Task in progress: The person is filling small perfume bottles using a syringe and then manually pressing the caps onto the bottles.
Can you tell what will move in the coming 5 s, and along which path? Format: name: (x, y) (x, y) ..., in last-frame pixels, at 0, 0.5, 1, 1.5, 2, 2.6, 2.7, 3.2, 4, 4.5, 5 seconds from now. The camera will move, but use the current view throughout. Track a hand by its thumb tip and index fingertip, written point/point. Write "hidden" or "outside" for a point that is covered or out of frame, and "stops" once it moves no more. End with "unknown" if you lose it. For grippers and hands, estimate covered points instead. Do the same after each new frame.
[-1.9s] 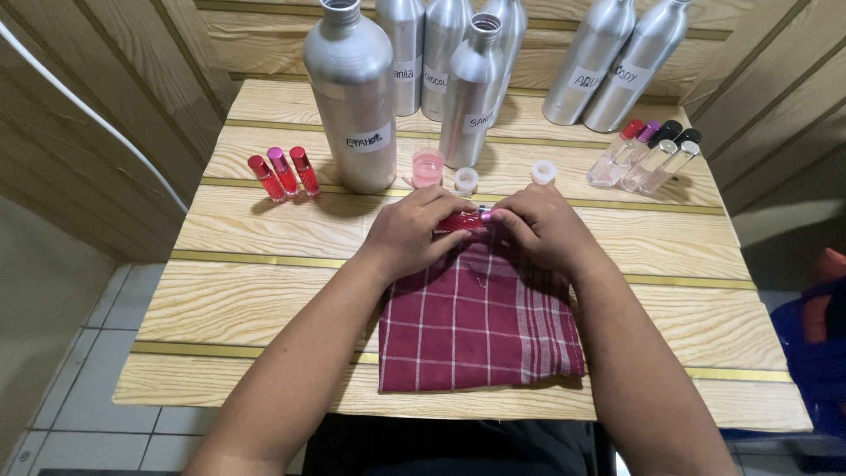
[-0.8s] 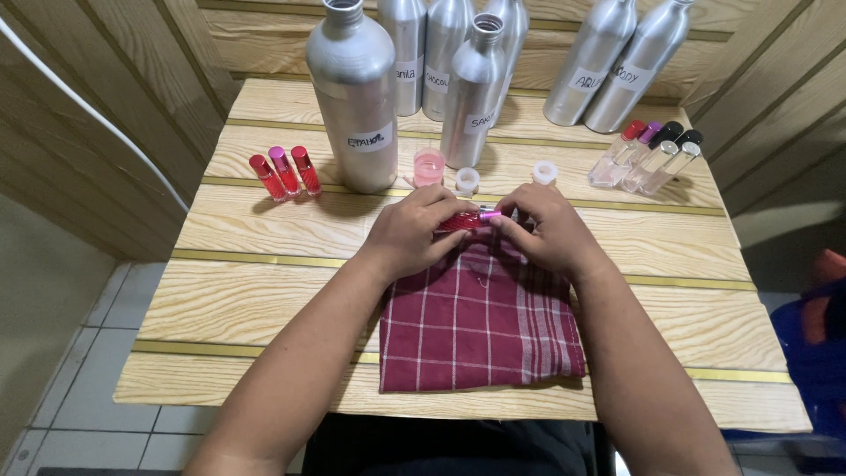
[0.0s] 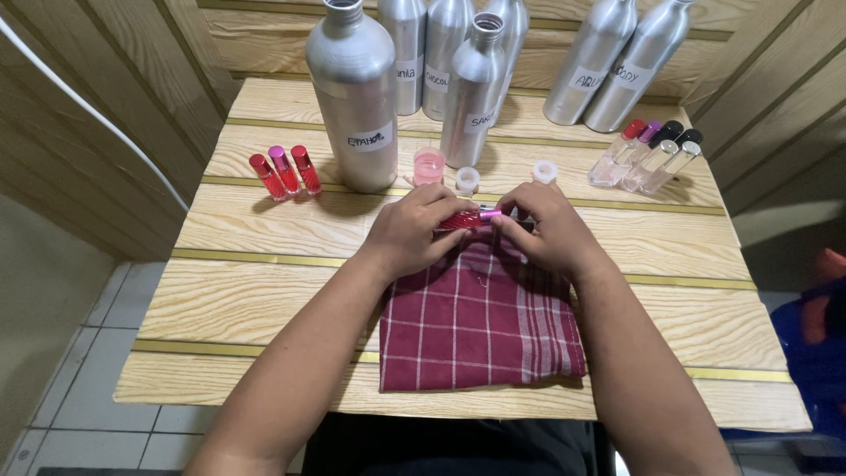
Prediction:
red perfume bottle with purple cap: (469, 218) (470, 218) (469, 218) (470, 219) (469, 217) (469, 216) (470, 216) (471, 215) (470, 217) (460, 216) (386, 196)
left hand: (468, 235)/(473, 209) (469, 234)/(472, 208) (467, 234)/(472, 209) (469, 236)/(472, 209) (468, 233)/(473, 209) (469, 229)/(472, 206) (469, 231)/(472, 207) (470, 228)/(470, 207) (470, 231)/(469, 208) (469, 227)/(463, 204) (396, 205)/(402, 188)
right hand: (492, 220)/(497, 212) (491, 231)/(491, 205) (493, 227)/(496, 211) (489, 227)/(493, 199) (490, 223)/(495, 210) (488, 222)/(492, 211) (488, 219)/(494, 214) (486, 223)/(489, 208) (486, 222)/(490, 207) (496, 208)/(497, 194) (505, 202)/(508, 186)

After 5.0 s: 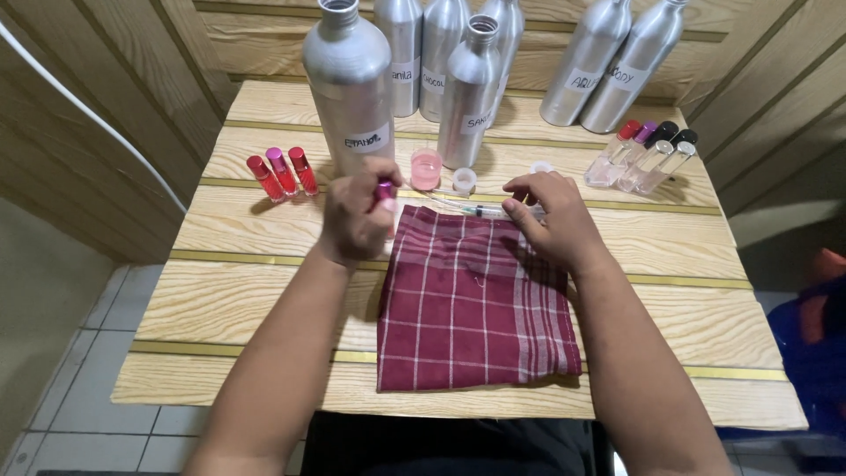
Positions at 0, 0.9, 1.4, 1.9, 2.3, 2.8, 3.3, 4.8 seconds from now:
red perfume bottle with purple cap: (383, 197) (278, 175) (281, 184) (281, 191) (282, 194) (288, 197) (283, 190) (283, 190)
left hand: (394, 205)/(400, 189) (270, 162)/(281, 155) (273, 170)/(287, 161) (266, 166)/(285, 148) (267, 164)/(277, 140) (275, 165)/(283, 145) (296, 153)/(273, 176) (288, 131)/(259, 167)
right hand: (502, 202)/(505, 186) (517, 199)/(508, 183) stops

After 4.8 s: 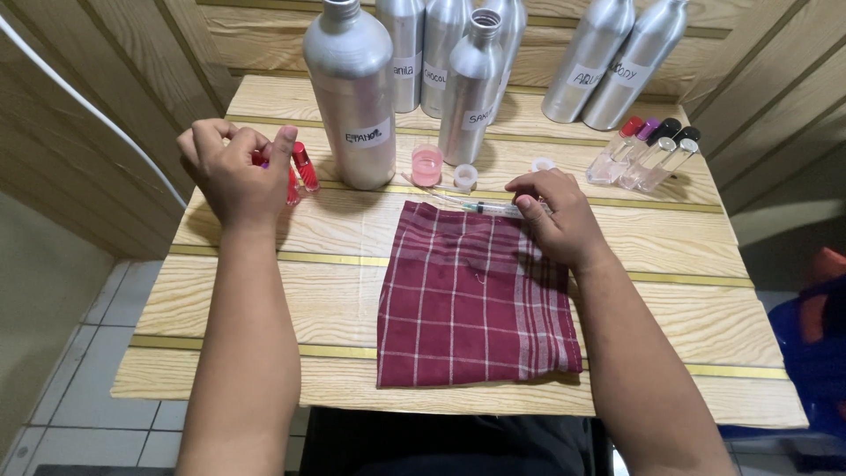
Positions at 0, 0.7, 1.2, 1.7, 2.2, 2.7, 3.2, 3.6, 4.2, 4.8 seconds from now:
clear plastic syringe with needle: (498, 208) (498, 208) (504, 211) (536, 151) (486, 146) (480, 149) (476, 150) (470, 144) (480, 159) (450, 211)
left hand: (290, 126)/(260, 163) (294, 127)/(269, 156) (417, 198)/(392, 202) (436, 228)/(408, 230) (430, 232)/(408, 234) (429, 231)/(409, 233) (430, 227)/(411, 229) (415, 199)/(398, 206) (414, 197)/(402, 194) (421, 205)/(401, 198)
right hand: (517, 195)/(508, 186) (515, 217)/(517, 197) (522, 226)/(530, 209) (561, 159)/(572, 136) (500, 139)/(510, 122) (507, 143)/(518, 124) (507, 148)/(512, 131) (500, 133)/(499, 114) (534, 140)/(513, 137) (439, 206)/(451, 199)

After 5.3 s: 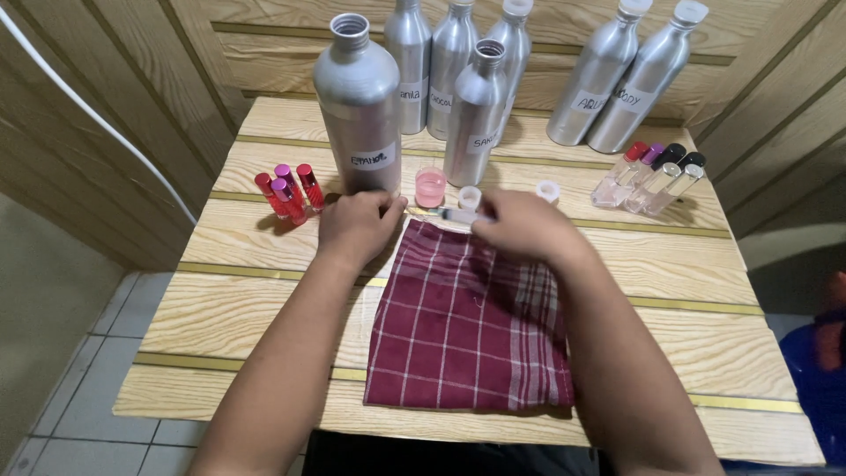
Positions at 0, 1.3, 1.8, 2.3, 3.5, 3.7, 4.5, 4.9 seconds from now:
clear plastic syringe with needle: (465, 217) (492, 163) (491, 167) (502, 166) (495, 165) stops
small pink measuring cup: (430, 186) (430, 186) (439, 197) (439, 198) (441, 199) stops
left hand: (405, 200)/(394, 220) (407, 208)/(395, 228) (409, 213)/(393, 231) (421, 219)/(413, 214) (420, 220)/(423, 187) (421, 222)/(425, 189) (423, 222)/(428, 189) (423, 224)/(432, 190)
right hand: (466, 229)/(484, 226) (526, 156)/(518, 142) (532, 152)/(514, 144) (547, 153)/(530, 147) (535, 141)/(518, 134) (539, 138)/(520, 129) (539, 138)/(514, 126) (538, 138)/(513, 118)

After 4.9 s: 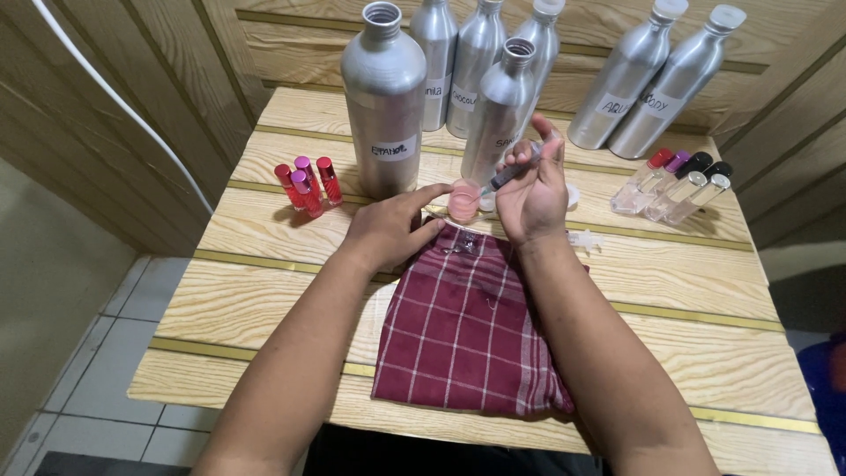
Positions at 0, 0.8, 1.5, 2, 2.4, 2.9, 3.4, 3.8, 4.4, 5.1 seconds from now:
clear plastic syringe with needle: (513, 171) (517, 169) (518, 168) (522, 169) (524, 168) (526, 169) (527, 169) (526, 170) (524, 171) (536, 165)
right hand: (560, 141)/(536, 119) (571, 142)/(545, 123) (568, 139)/(543, 130) (577, 141)/(550, 113) (582, 141)/(562, 106) (583, 139)/(545, 122) (576, 139)/(553, 125) (574, 141)/(556, 129) (569, 142)/(558, 137) (588, 140)/(569, 137)

